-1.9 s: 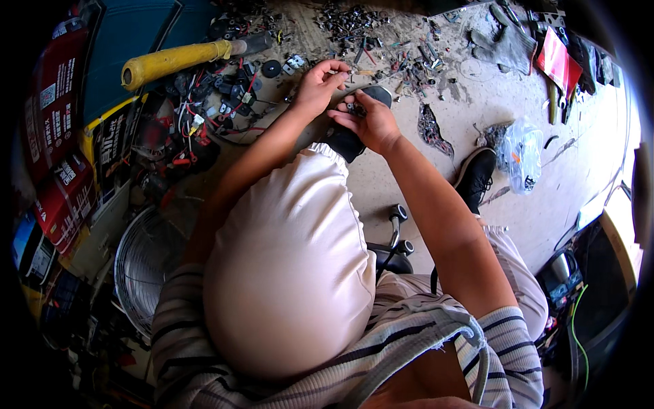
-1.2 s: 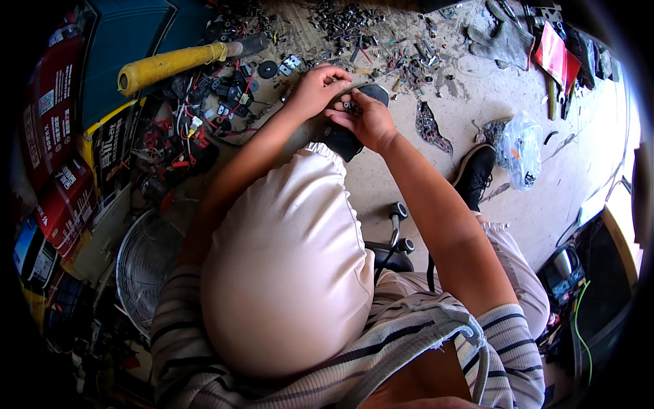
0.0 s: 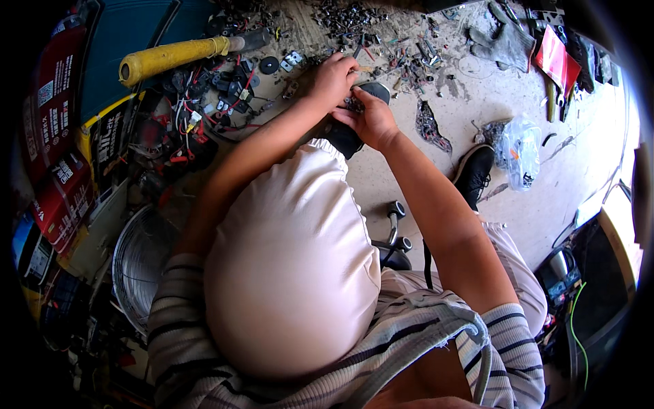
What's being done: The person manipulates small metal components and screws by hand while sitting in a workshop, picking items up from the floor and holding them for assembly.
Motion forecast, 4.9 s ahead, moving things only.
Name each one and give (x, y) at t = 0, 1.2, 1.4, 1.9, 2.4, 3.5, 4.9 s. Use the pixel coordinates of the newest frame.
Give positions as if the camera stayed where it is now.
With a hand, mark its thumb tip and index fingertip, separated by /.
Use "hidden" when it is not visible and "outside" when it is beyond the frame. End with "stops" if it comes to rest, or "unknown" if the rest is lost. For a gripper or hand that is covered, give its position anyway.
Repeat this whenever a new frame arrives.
left hand: (355, 73)/(355, 66) (341, 86)/(347, 82) (345, 92)/(349, 88) (319, 64)/(321, 59) (318, 61)/(320, 57) (324, 64)/(323, 61) (345, 75)/(345, 73)

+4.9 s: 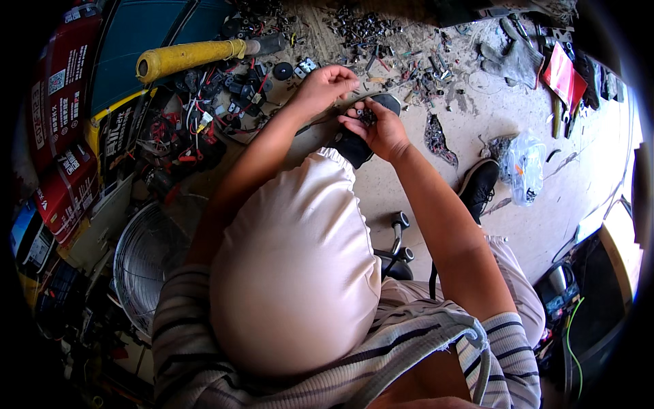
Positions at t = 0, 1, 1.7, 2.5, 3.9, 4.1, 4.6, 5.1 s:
left hand: (357, 85)/(358, 83) (361, 65)/(359, 56) (354, 64)/(362, 60) (362, 68)/(359, 65) (363, 60)/(362, 57) (364, 80)/(359, 76) (357, 57)/(355, 54) (354, 50)/(350, 50)

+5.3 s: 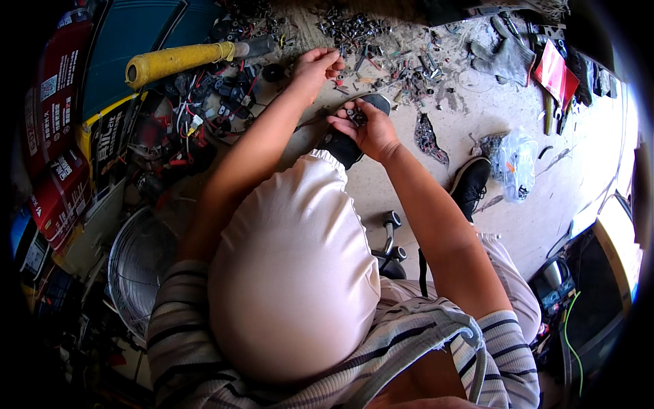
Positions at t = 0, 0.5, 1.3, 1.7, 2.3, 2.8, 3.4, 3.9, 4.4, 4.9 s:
left hand: (335, 54)/(337, 55) (327, 62)/(327, 58) (326, 57)/(332, 60) (325, 59)/(334, 63) (322, 60)/(330, 62) (361, 104)/(362, 107) (350, 55)/(349, 49) (370, 118)/(365, 113) (372, 57)/(380, 52) (350, 57)/(344, 53)

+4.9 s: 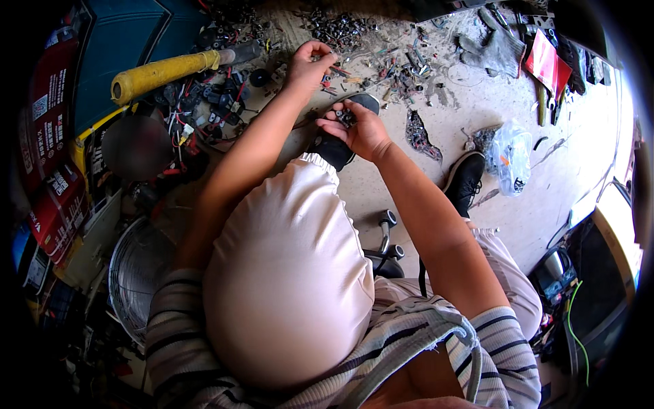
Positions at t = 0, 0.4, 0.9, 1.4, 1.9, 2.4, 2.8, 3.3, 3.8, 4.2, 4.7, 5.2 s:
short tan cylindrical piece: (354, 80) (354, 80) (354, 80) (354, 80) (368, 62) (382, 45) stops
left hand: (337, 57)/(331, 54) (329, 62)/(330, 64) (325, 67)/(331, 73) (317, 68)/(319, 71) (366, 70)/(366, 67) (376, 69)/(380, 64) (376, 68)/(382, 62) (371, 69)/(372, 64) (349, 123)/(347, 117) (337, 78)/(334, 71) (383, 84)/(397, 76) (373, 81)/(377, 74)

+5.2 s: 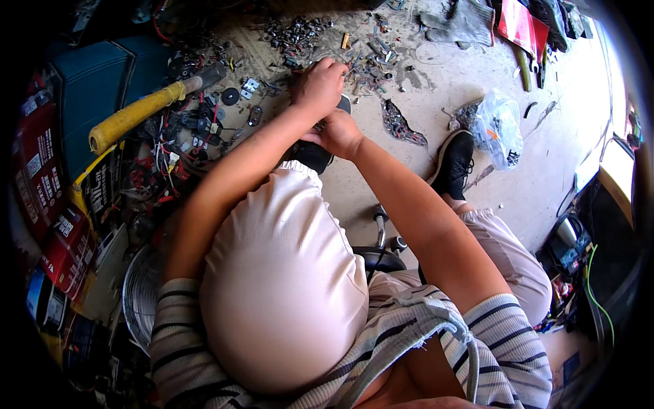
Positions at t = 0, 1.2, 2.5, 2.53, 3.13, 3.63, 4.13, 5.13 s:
left hand: (341, 78)/(344, 70) (343, 73)/(351, 64) (315, 68)/(313, 54) (315, 66)/(314, 53) (315, 53)/(312, 48) (315, 66)/(308, 55) (324, 112)/(320, 101) (293, 60)/(290, 57)

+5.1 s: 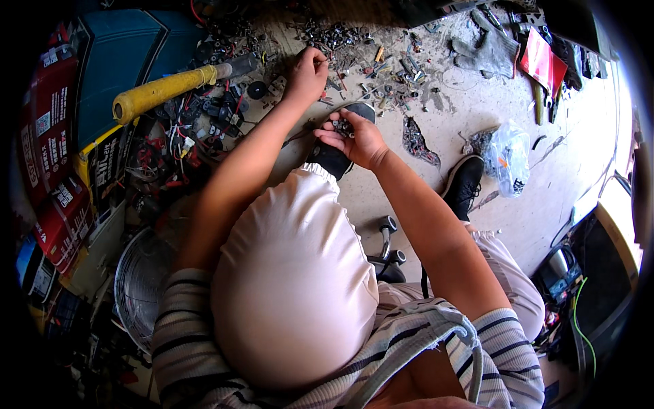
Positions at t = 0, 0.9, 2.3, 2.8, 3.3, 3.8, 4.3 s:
left hand: (325, 64)/(322, 60) (333, 59)/(332, 56) (325, 77)/(321, 75) (330, 64)/(328, 62) (334, 124)/(332, 118) (317, 74)/(319, 69) (334, 118)/(334, 115)

